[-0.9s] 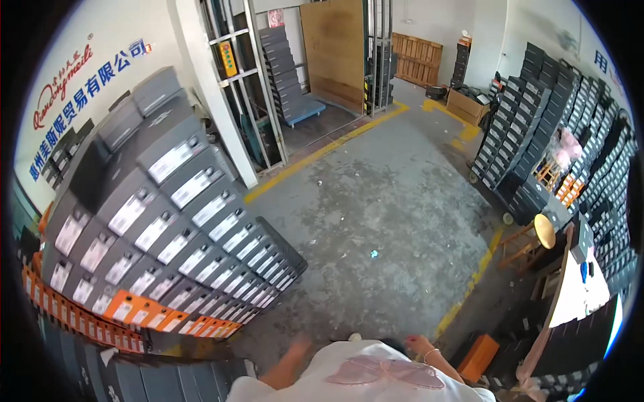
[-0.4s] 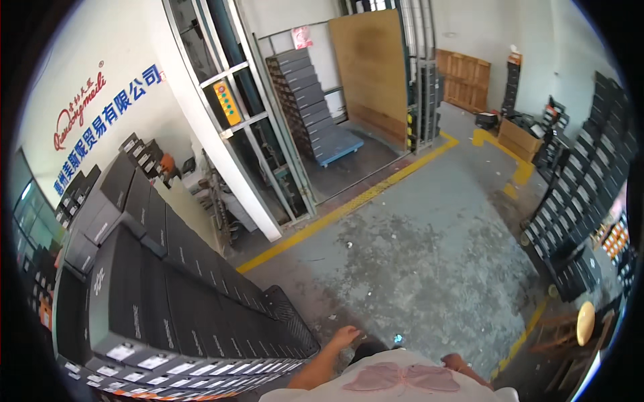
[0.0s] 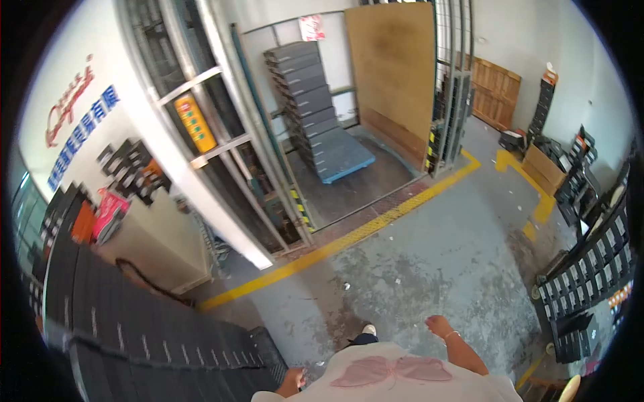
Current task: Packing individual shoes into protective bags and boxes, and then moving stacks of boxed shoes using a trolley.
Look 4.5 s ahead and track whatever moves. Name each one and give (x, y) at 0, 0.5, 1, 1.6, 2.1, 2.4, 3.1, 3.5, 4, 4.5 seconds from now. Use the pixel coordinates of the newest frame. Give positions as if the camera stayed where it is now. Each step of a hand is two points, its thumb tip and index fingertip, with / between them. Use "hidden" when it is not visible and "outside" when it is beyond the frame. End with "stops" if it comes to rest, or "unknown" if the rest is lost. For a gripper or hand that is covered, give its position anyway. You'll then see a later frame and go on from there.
blue platform trolley: (344, 158) (344, 158) (344, 158) (344, 158) (344, 158) (344, 158) (346, 164) (351, 157) (361, 158) (366, 164)
stack of dark grey shoe boxes: (307, 106) (307, 106) (307, 106) (307, 106) (307, 106) (307, 106) (290, 104) (296, 104) (302, 99) (315, 107)
left hand: (309, 371)/(308, 371) (338, 192)/(335, 193) (305, 107)/(299, 107) (300, 48)/(292, 48) (301, 43)/(295, 48) (304, 41)/(300, 45) (308, 49)/(295, 48) (315, 48)/(302, 45) (302, 44)/(292, 46) (285, 50)/(282, 48)
right hand: (424, 322)/(426, 322) (443, 279)/(444, 276) (405, 173)/(405, 174) (417, 148)/(417, 148) (366, 105)/(367, 108) (331, 93)/(329, 93) (314, 95)/(314, 97) (328, 87)/(330, 89) (352, 81)/(354, 83) (372, 83)/(375, 84)

